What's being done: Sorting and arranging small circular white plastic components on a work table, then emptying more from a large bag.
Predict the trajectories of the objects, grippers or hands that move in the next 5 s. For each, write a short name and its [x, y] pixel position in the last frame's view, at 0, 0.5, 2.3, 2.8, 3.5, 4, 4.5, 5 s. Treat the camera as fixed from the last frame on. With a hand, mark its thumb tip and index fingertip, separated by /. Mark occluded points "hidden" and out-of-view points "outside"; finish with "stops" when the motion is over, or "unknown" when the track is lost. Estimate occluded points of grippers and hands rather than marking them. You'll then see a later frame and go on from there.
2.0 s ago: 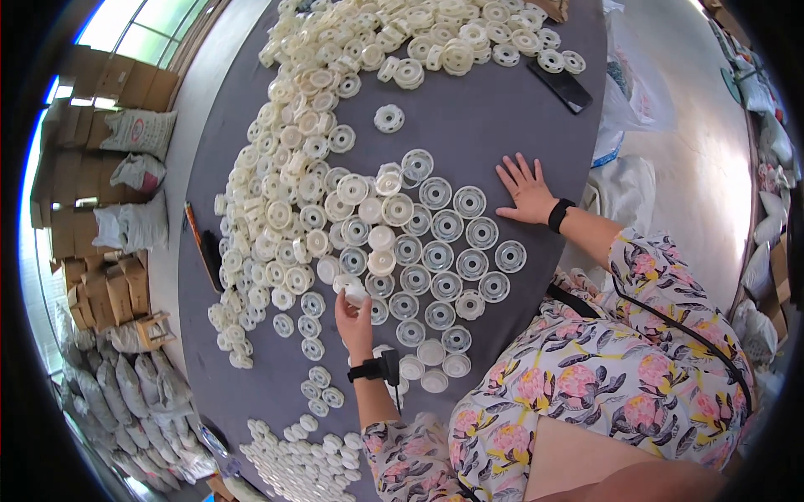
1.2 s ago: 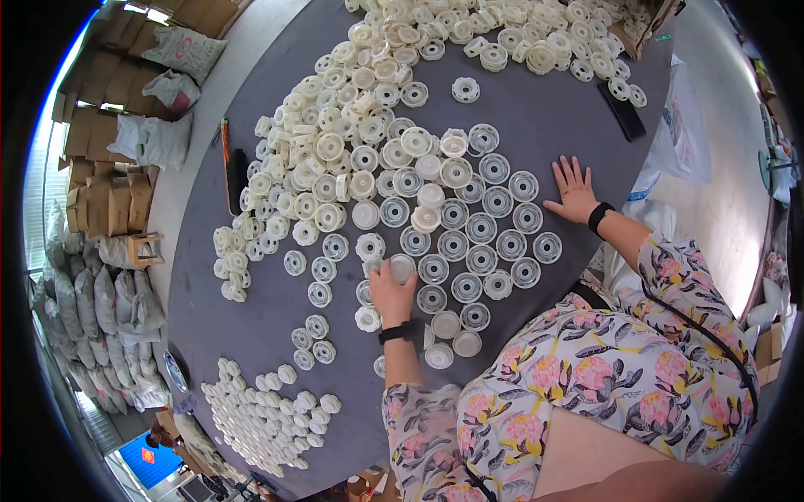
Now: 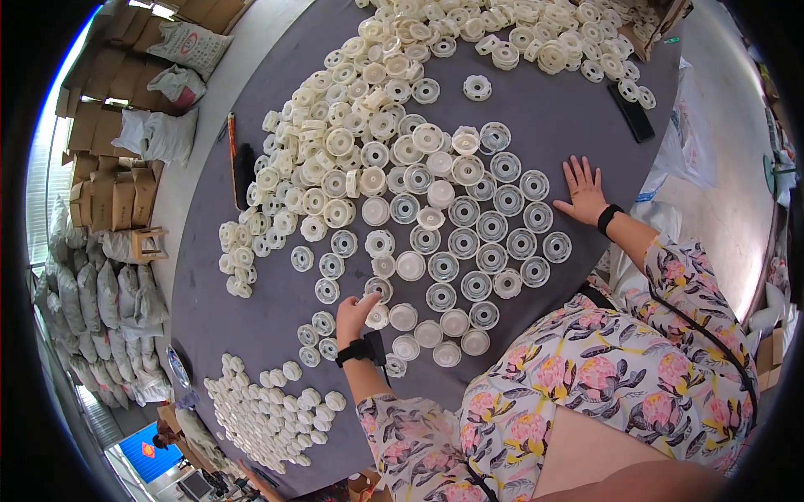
round white plastic cap: [361, 302] [374, 291] hidden [385, 295] stops
round white plastic cap: [383, 265] [383, 265] [384, 265] [356, 277] [342, 255] [344, 244] stops
round white plastic cap: [438, 164] [438, 164] [438, 164] [438, 164] [438, 164] [438, 164] [441, 154] [335, 260]
left hand: [378, 297]/[364, 306] [384, 295]/[360, 285] [397, 265]/[374, 257] [354, 270]/[347, 274] [356, 254]/[338, 252] [360, 262]/[346, 249] [448, 177]/[443, 151] [352, 252]/[327, 248]

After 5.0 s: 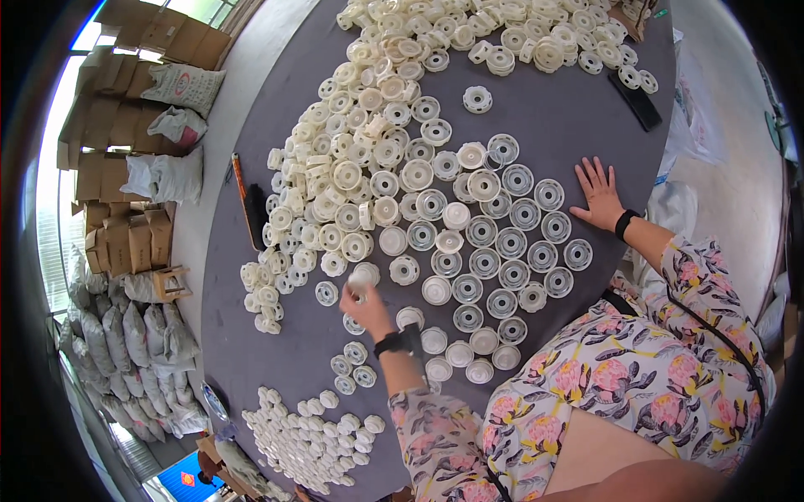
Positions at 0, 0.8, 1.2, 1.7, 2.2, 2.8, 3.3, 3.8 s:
round white plastic cap: [450, 241] [451, 236] [441, 220] [355, 321] [357, 316] [355, 324] stops
round white plastic cap: hidden hidden hidden [453, 237] [453, 237] [396, 261] [321, 299] [319, 303]
left hand: [374, 280]/[349, 279] [459, 234]/[448, 217] [445, 226]/[425, 212] [357, 323]/[340, 324] [359, 315]/[339, 311] [398, 262]/[390, 257] [309, 296]/[308, 297] [323, 299]/[310, 298]

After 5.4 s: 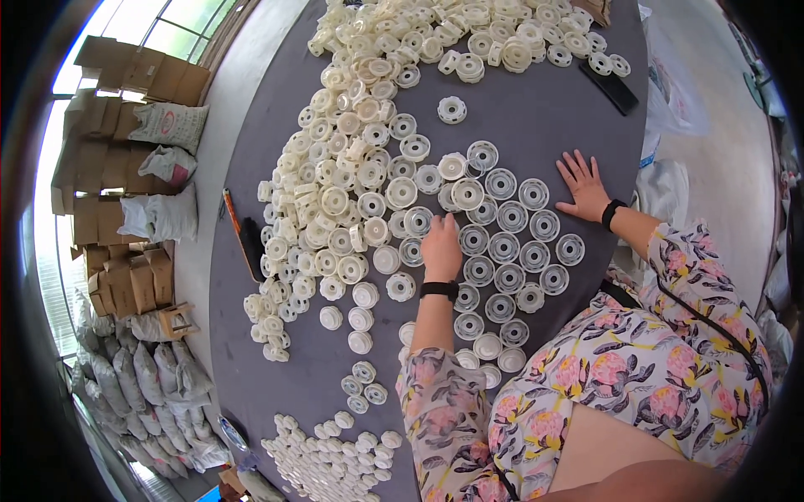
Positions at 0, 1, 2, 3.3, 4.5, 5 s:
round white plastic cap: [443, 222] [362, 374] [371, 364] stops
round white plastic cap: [452, 166] [452, 166] [451, 171] [371, 305] [367, 355] [367, 355]
round white plastic cap: [387, 260] [387, 260] [387, 260] [387, 260] [387, 260] [398, 230]
left hand: [451, 238]/[448, 217] [366, 367]/[354, 369] [449, 187]/[443, 172] [371, 304]/[357, 300] [424, 325]/[407, 315] [415, 233]/[399, 218]

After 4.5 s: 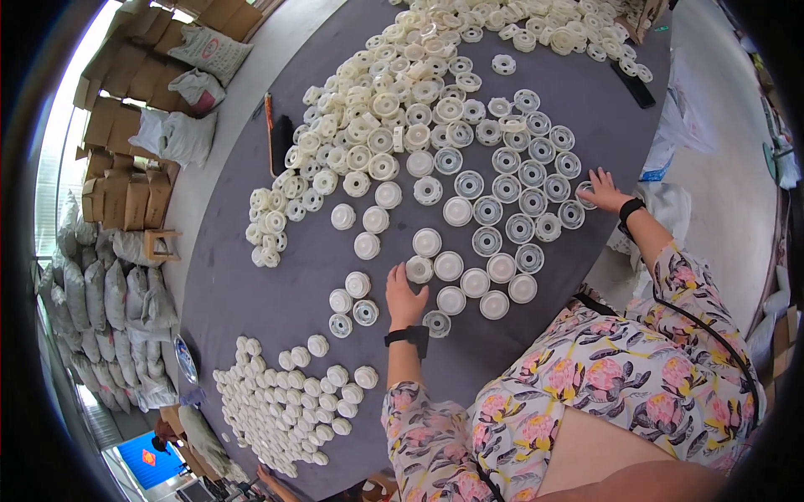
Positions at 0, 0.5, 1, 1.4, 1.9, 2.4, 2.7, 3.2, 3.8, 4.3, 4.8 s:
white woven sack: [663, 211] [663, 211] [663, 211] [663, 211] [663, 211] [663, 211] [663, 211] [663, 211] [676, 225] [658, 246] [703, 271]
round white plastic cap: [420, 163] [427, 155] [402, 179] [422, 316] [447, 313] [446, 307] [458, 312] hidden hidden hidden hidden
left hand: [416, 282]/[401, 266] [433, 184]/[421, 165] [391, 195]/[380, 196] [408, 322]/[405, 313] [451, 314]/[434, 302] [444, 307]/[430, 292] [504, 277]/[496, 263] [578, 276]/[571, 273] [601, 270]/[600, 245] [618, 252]/[613, 252] [704, 244]/[700, 247]
right hand: [578, 193]/[593, 171] [571, 220]/[583, 185] [567, 229]/[578, 188] [582, 176]/[591, 156] [607, 215]/[616, 198] [611, 248]/[618, 238] [618, 263]/[618, 263] [628, 298]/[628, 305] [626, 275]/[617, 280] [675, 345]/[669, 339] [711, 193]/[703, 200]

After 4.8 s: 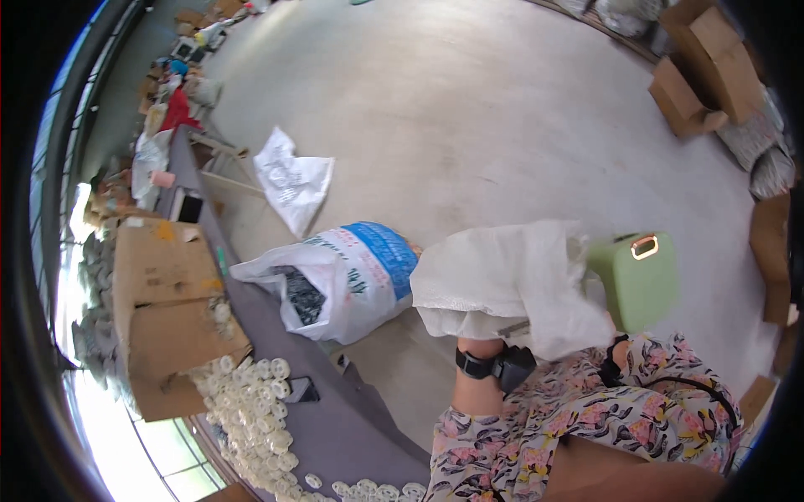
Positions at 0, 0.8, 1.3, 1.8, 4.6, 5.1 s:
white woven sack: [513, 282] [369, 341] [226, 411] [198, 378] [209, 362] [213, 368]
left hand: [471, 309]/[478, 286] [280, 473]/[245, 448] outside [239, 488]/[230, 481] [253, 483]/[237, 475] [226, 500]/[210, 493]
right hand: [403, 243]/[417, 234] outside/[221, 496] unknown

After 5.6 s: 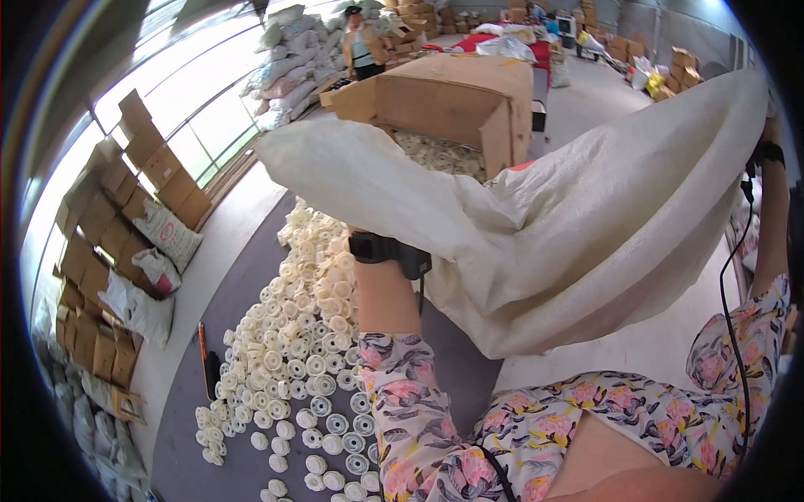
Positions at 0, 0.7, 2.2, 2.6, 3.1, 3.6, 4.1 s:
white woven sack: [540, 232] [552, 268] [572, 351] stops
left hand: [396, 162]/[418, 143] [624, 203]/[631, 207] outside [501, 473]/[482, 471] [568, 426]/[554, 414] [465, 498]/outside [343, 493]/[312, 491]
right hand: [748, 85]/[751, 77] [653, 281]/[643, 258] [500, 466]/[502, 462] [578, 422]/[573, 426] [623, 405]/[617, 405] [525, 451]/[508, 415] [428, 399]/[415, 376]

